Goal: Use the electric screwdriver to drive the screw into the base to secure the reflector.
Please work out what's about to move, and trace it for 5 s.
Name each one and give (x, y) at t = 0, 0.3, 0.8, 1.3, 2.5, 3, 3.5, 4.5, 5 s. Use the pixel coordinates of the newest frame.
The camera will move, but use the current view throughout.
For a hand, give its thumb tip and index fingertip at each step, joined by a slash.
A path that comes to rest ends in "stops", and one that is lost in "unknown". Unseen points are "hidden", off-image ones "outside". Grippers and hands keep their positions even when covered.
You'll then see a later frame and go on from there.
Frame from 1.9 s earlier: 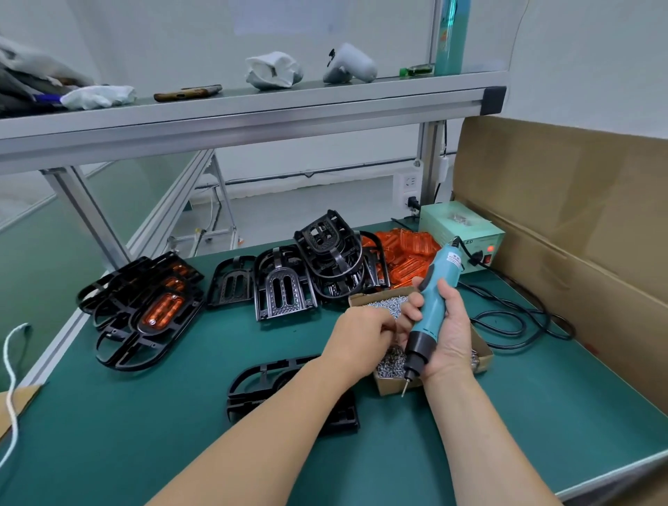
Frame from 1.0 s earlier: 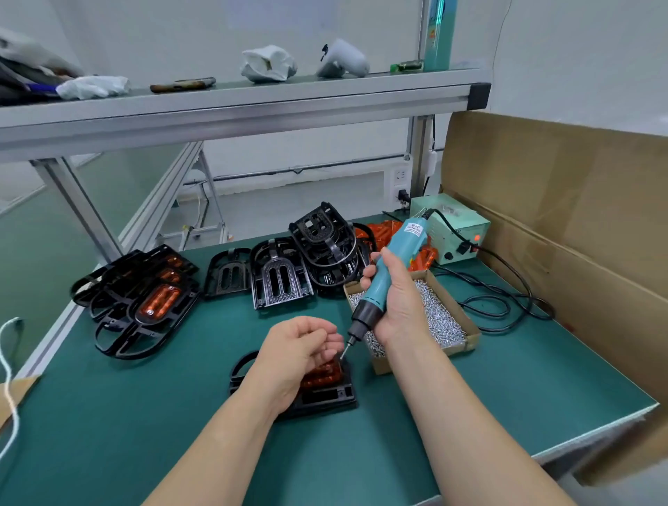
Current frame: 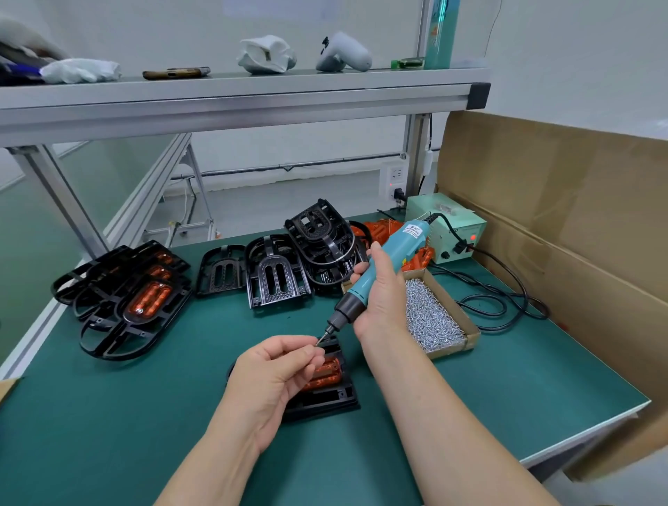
teal electric screwdriver: (379, 269) (378, 269) (380, 269) (371, 274) (376, 269) (382, 257) (375, 243) (345, 244) (319, 250)
black plastic base with orange reflector: (305, 388) (305, 388) (305, 388) (305, 388) (305, 388) (292, 370) stops
small silver screw: (317, 343) (315, 339) (311, 330) (304, 321) (307, 336) (312, 339) (321, 341) hidden hidden
left hand: (313, 354)/(315, 346) (311, 347)/(311, 340) (310, 337)/(309, 330) (294, 330)/(301, 325) (325, 414)/(285, 318) (323, 398)/(288, 322) stops
right hand: (368, 245)/(369, 250) (367, 246)/(367, 250) (370, 246)/(369, 254) (360, 254)/(361, 261) (359, 251)/(368, 253) (360, 244)/(369, 245) (347, 238)/(356, 238) (318, 246)/(329, 250) (293, 259)/(306, 262)

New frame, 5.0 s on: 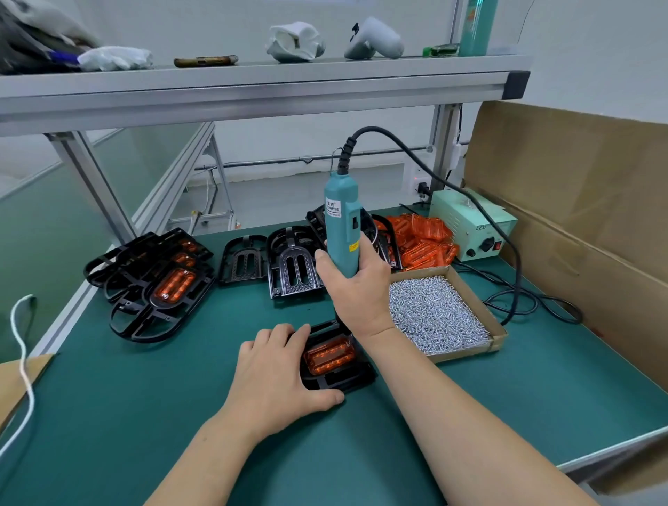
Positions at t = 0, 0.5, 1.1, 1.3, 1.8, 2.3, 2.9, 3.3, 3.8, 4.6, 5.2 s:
teal electric screwdriver: (343, 242) (338, 246) (364, 240) (433, 233) (462, 289) (451, 291) (458, 291) (439, 274) (427, 274) (395, 270) (330, 242)
black plastic base with orange reflector: (310, 361) (309, 361) (310, 365) (308, 365) (324, 375) (324, 375) (324, 375) (324, 375) (324, 375) (324, 375) (310, 377)
small silver screw: hidden hidden hidden hidden hidden hidden hidden (363, 330) (340, 335) (317, 355) (316, 362)
left hand: (343, 391)/(310, 316) (343, 393)/(311, 317) (341, 397)/(311, 318) (340, 397)/(310, 318) (356, 395)/(319, 312) (403, 321)/(407, 314) (396, 316)/(393, 314) (361, 338)/(359, 329) (343, 346)/(339, 339) (333, 359)/(315, 319) (331, 399)/(281, 338)
right hand: (317, 250)/(330, 254) (312, 255)/(328, 260) (330, 247)/(339, 240) (411, 212)/(417, 218) (460, 266)/(454, 277) (445, 265)/(444, 276) (448, 262)/(448, 268) (426, 244)/(431, 252) (408, 247)/(419, 252) (376, 249)/(387, 254) (295, 249)/(309, 247)

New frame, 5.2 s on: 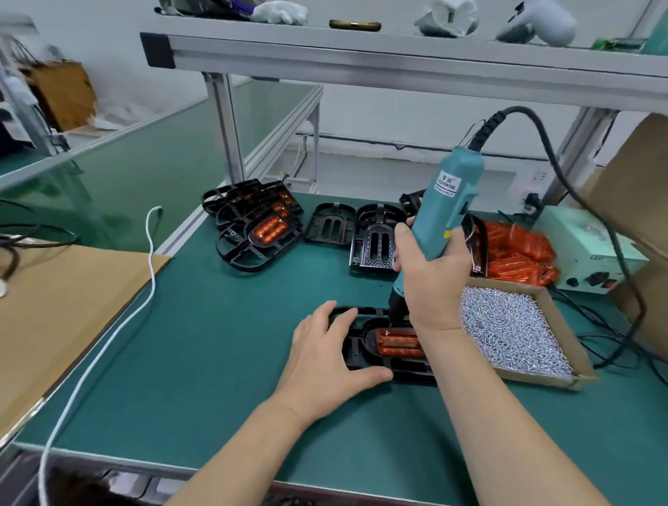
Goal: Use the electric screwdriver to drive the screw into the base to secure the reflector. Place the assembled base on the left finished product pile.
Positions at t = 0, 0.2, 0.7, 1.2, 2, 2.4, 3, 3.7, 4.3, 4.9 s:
teal electric screwdriver: (434, 224) (420, 224) (396, 225) (388, 231) (549, 269) (569, 319) (565, 320) (544, 309) stops
black plastic base with orange reflector: (376, 344) (374, 344) (376, 343) (376, 344) (379, 342) (380, 340) (354, 310) (272, 239) (279, 238) (286, 248)
left hand: (390, 371)/(352, 303) (389, 371)/(353, 304) (388, 371)/(355, 304) (387, 371)/(355, 306) (387, 372)/(355, 301) (389, 378)/(352, 293) (366, 340)/(321, 276) (287, 258)/(244, 224) (292, 259)/(253, 217) (297, 271)/(291, 249)
right hand: (398, 223)/(411, 224) (385, 229)/(395, 228) (366, 236)/(377, 235) (359, 246)/(371, 244) (547, 240)/(544, 253) (576, 301)/(572, 322) (559, 299)/(564, 320) (524, 293)/(553, 304) stops

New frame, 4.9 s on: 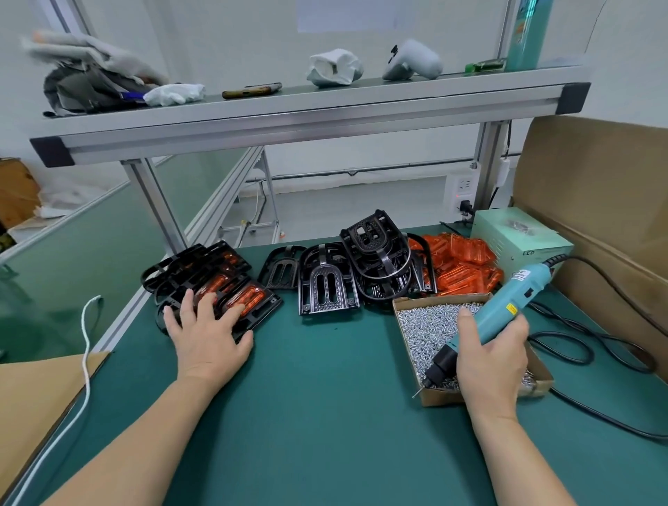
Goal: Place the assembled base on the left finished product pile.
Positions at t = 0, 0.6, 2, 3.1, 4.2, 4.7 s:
black plastic base with orange reflector: (236, 311) (212, 316) (226, 313) stops
black plastic base: (282, 267) (282, 267) (260, 242) (300, 335) (343, 411) (337, 414)
left hand: (249, 333)/(239, 311) (279, 301)/(272, 287) (261, 246)/(258, 242) (291, 275)/(298, 284) (373, 356)/(329, 328) (334, 447)/(382, 348)

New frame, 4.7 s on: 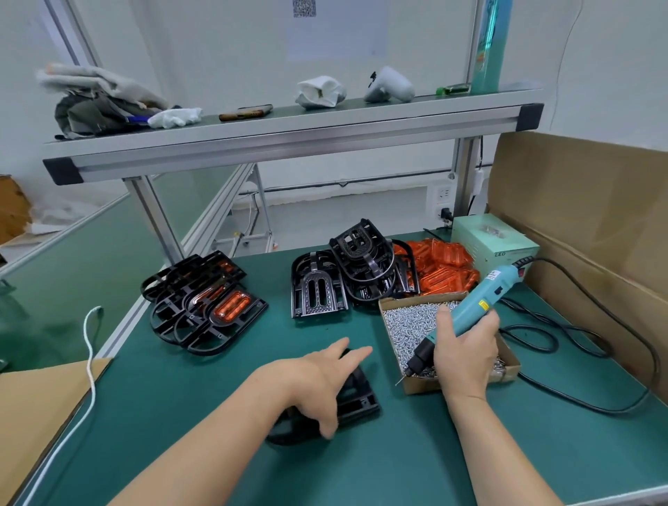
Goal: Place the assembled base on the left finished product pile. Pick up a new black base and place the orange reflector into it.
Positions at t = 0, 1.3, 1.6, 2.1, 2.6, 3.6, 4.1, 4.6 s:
teal electric screwdriver: (466, 313) (453, 321) (446, 325) stops
black plastic base: (329, 405) (316, 392) (320, 392) (321, 391) (321, 388) (329, 417) stops
orange reflector: hidden hidden hidden hidden (388, 273) (338, 388) (347, 407) (349, 404)
left hand: (326, 433)/(369, 343) (306, 347)/(307, 354) (286, 353)/(301, 345) (280, 367)/(302, 348) (282, 362)/(301, 349) (281, 385)/(299, 369) stops
right hand: (444, 305)/(473, 308) (434, 316)/(445, 303) (439, 273)/(432, 253) (440, 277)/(429, 273) (393, 272)/(385, 265) (345, 382)/(319, 381) (347, 379)/(336, 384) (352, 378)/(346, 386)

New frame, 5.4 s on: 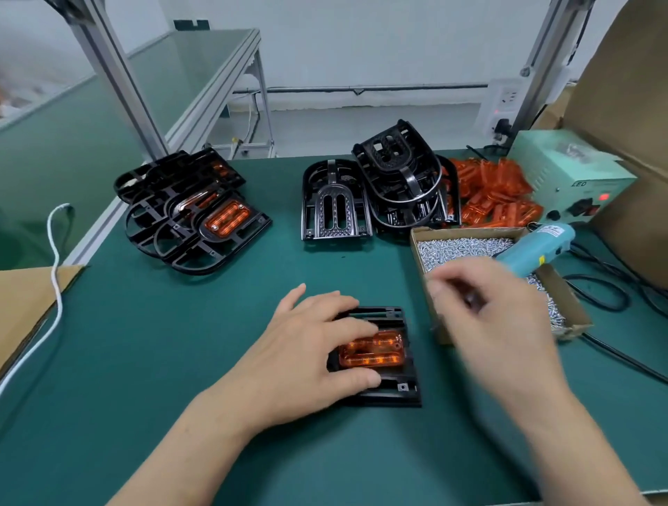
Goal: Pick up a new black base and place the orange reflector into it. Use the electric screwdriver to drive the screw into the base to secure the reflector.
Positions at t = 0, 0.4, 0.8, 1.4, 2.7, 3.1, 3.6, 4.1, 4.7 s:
teal electric screwdriver: (519, 260) (509, 269) (515, 264) (535, 257) (554, 267) (557, 267) (536, 192) (512, 185) (509, 178)
black plastic base: (350, 357) (354, 355) (354, 360) (358, 368) (350, 359) stops
small silver screw: hidden hidden hidden hidden hidden hidden (386, 300) (372, 300) (369, 304)
left hand: (380, 372)/(379, 319) (388, 356)/(394, 339) (391, 353)/(388, 348) (384, 349)/(377, 349) (482, 296)/(485, 286) (473, 270)/(477, 271) (391, 304)/(381, 308) (380, 304)/(367, 309) (360, 309)/(353, 312)
right hand: (435, 285)/(429, 283) (511, 244)/(590, 225) (506, 240)/(577, 234) (538, 219)/(531, 229) (546, 229)/(547, 238) (550, 229)/(553, 236) (499, 169)/(513, 175) (470, 169)/(484, 174) (455, 166)/(468, 171)

